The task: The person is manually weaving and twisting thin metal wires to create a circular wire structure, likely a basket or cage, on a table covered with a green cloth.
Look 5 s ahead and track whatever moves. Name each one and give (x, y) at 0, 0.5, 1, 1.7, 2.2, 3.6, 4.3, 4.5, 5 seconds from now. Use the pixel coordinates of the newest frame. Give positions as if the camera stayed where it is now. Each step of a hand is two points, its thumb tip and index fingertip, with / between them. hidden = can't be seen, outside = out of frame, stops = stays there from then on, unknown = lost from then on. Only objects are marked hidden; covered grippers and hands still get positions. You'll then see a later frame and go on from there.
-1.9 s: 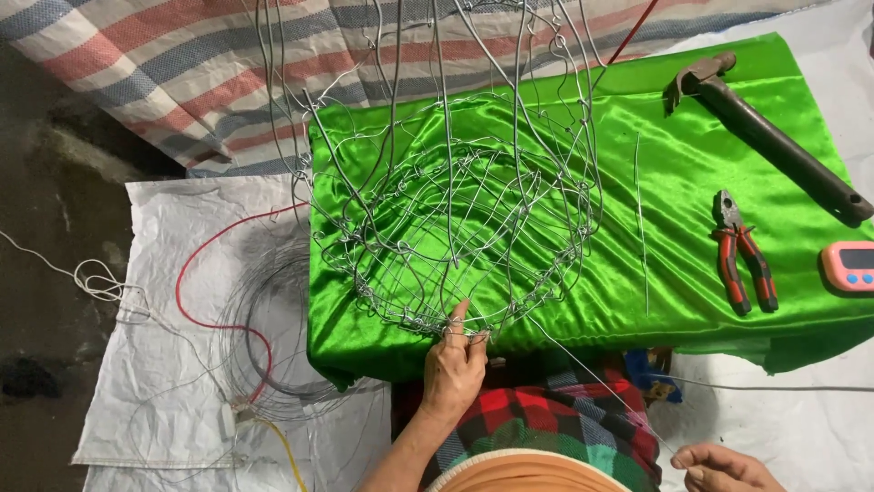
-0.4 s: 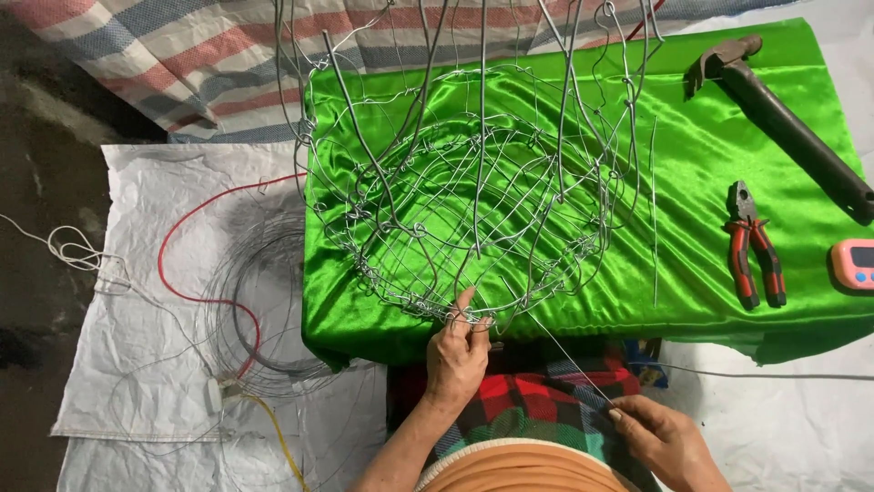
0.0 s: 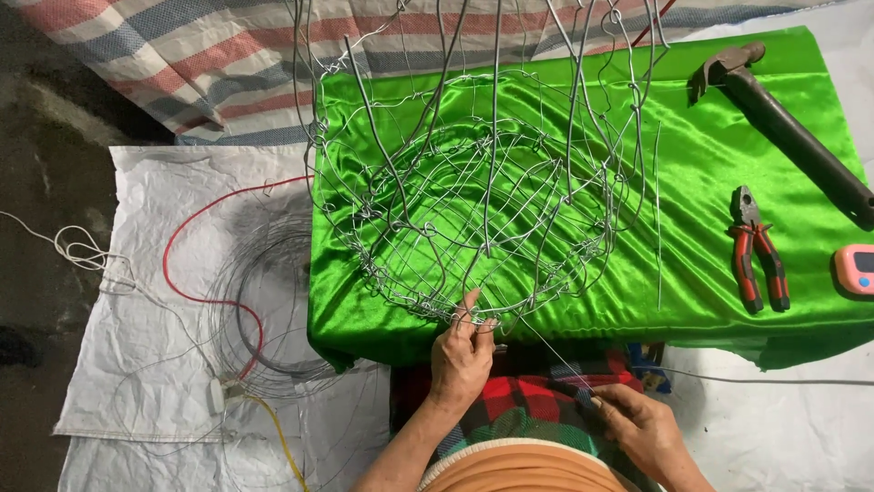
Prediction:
thin straight wire strand: (538, 336) (533, 335) (533, 332) (530, 329) (526, 326) (512, 298) hidden hidden hidden
left hand: (487, 325)/(475, 290) (488, 324)/(474, 289) (452, 361)/(460, 344) (418, 296)/(427, 260) (482, 264)/(485, 255) (485, 261)/(478, 268) (478, 263)/(478, 259) (480, 256)/(483, 253) (478, 272)/(478, 260)
right hand: (596, 405)/(591, 400) (577, 397)/(571, 394) (577, 396)/(568, 390) (576, 394)/(568, 393) (572, 393)/(566, 394) (514, 305)/(493, 268) (481, 272)/(488, 264) (484, 273)/(490, 268) (492, 269)/(493, 264)

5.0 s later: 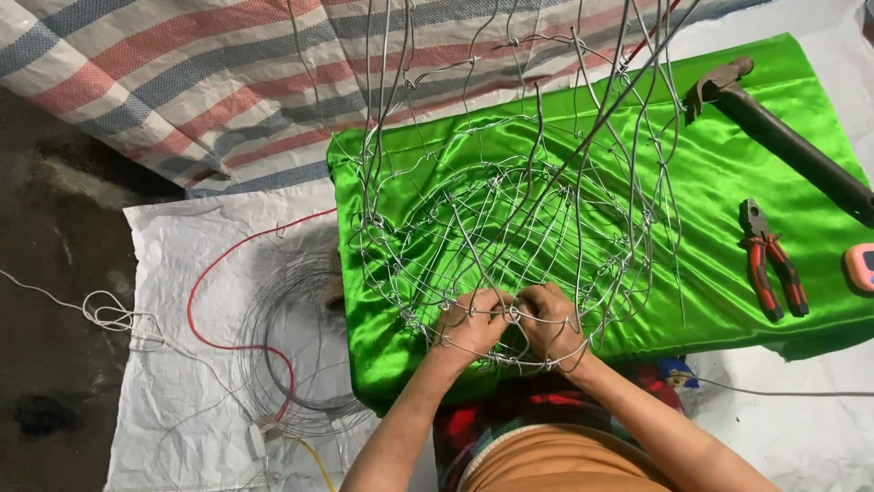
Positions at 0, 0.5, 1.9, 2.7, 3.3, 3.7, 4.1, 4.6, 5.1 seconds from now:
round woven wire basket frame: (511, 221) (507, 223) (500, 220) (493, 219) (491, 220) (492, 219) (502, 222) stops
left hand: (510, 313)/(508, 300) (507, 307)/(509, 300) (489, 286)/(496, 278) (483, 288)/(495, 278) (476, 291)/(491, 287) (477, 291)/(488, 292) (491, 285)/(496, 279) stops
right hand: (520, 303)/(520, 298) (522, 303)/(521, 300) (511, 285)/(508, 283) (505, 292)/(508, 290) (503, 300)/(501, 294) (504, 294)/(503, 290) (510, 290)/(506, 280) (527, 289)/(522, 284) (523, 286)/(521, 285)

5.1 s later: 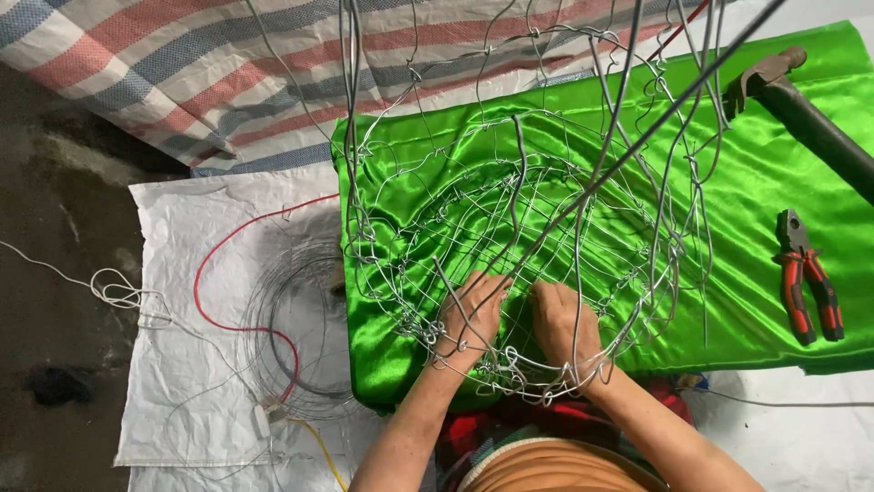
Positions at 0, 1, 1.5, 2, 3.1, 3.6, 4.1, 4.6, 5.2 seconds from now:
left hand: (505, 292)/(510, 282) (498, 291)/(505, 286) (501, 290)/(505, 284) (499, 289)/(504, 284) (499, 283)/(501, 284) (503, 286)/(508, 288) (497, 280)/(498, 283) (484, 274)/(487, 275) (455, 278)/(459, 272)
right hand: (537, 296)/(534, 295) (526, 305)/(511, 282) (538, 304)/(513, 286) (529, 306)/(510, 278) (530, 308)/(531, 301) (527, 305)/(525, 300) (528, 309)/(513, 285) (530, 310)/(511, 281) (511, 297)/(506, 289)

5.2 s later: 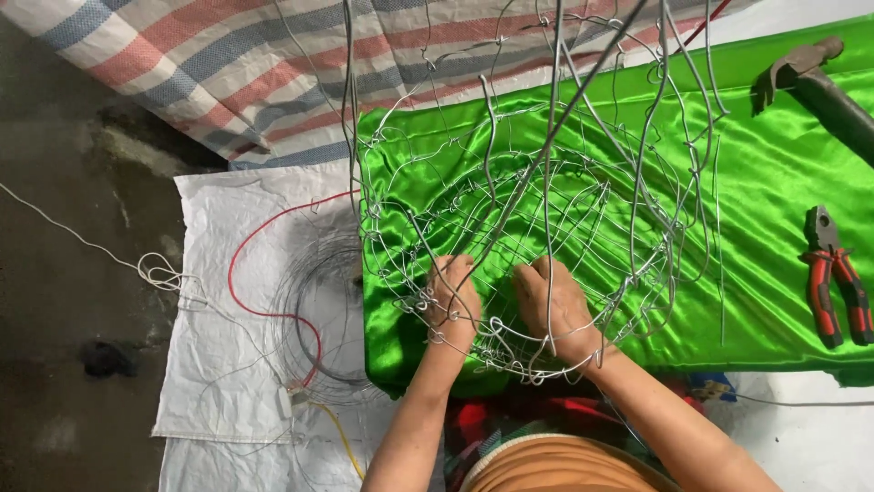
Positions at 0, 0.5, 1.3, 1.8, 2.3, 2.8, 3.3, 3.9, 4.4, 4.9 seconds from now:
left hand: (467, 268)/(471, 263) (476, 270)/(471, 270) (476, 267)/(476, 271) (479, 269)/(480, 268) (477, 270)/(475, 272) (468, 269)/(470, 268) (472, 256)/(480, 251) (480, 257)/(482, 254) (482, 250)/(478, 250) (486, 253)/(485, 267)
right hand: (521, 287)/(516, 279) (501, 278)/(510, 281) (502, 278)/(505, 275) (494, 276)/(503, 275) (491, 276)/(487, 259) (493, 276)/(491, 267) (494, 276)/(490, 264) (498, 275)/(499, 264) (500, 277)/(505, 275) (492, 277)/(502, 277)

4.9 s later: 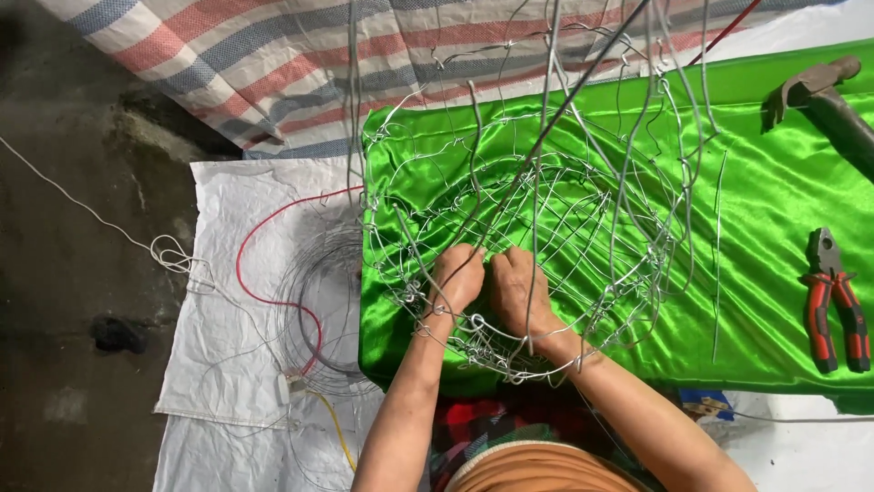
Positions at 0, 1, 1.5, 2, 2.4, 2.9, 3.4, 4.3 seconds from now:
thin straight wire strand: (549, 350) (545, 332) (551, 332) (553, 320) (559, 313) (553, 315) (571, 328) (578, 328)
left hand: (484, 253)/(483, 267) (486, 249)/(492, 258) (488, 247)/(489, 267) (486, 249)/(493, 258) (490, 248)/(495, 244) (488, 247)/(494, 254) (490, 248)/(495, 249) (481, 246)/(488, 245)
right hand: (490, 278)/(499, 278) (585, 409)/(582, 376) (608, 401)/(599, 376) (620, 376)/(606, 361) (632, 376)/(612, 354) (616, 402)/(590, 369) (566, 352)/(547, 326) (502, 265)/(503, 261)

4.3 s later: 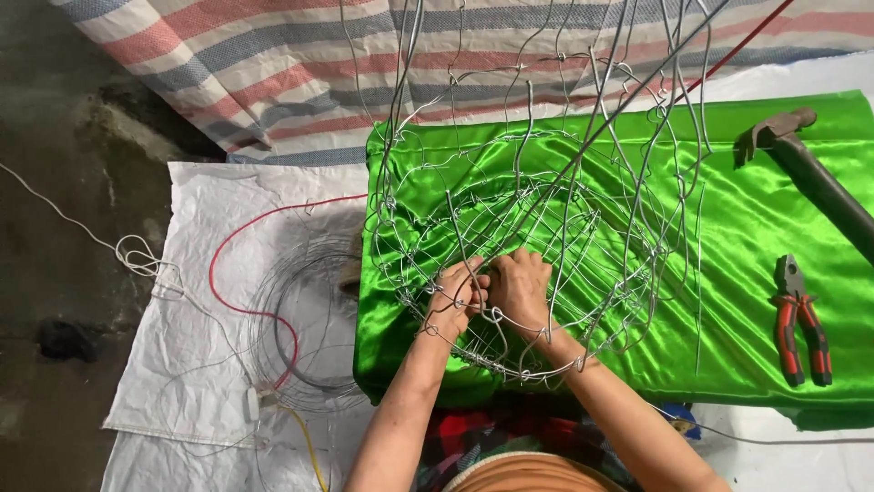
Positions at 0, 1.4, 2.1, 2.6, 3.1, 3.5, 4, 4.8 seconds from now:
thin straight wire strand: (567, 342) (594, 342) (593, 343) (590, 338) (577, 338) (571, 331) (574, 330) (551, 325)
right hand: (494, 279)/(495, 275) (484, 291)/(488, 265) (494, 279)/(492, 271) (505, 277)/(502, 266) (543, 380)/(533, 355) (636, 385)/(638, 368) (647, 392)/(649, 378) (638, 388)/(634, 384)

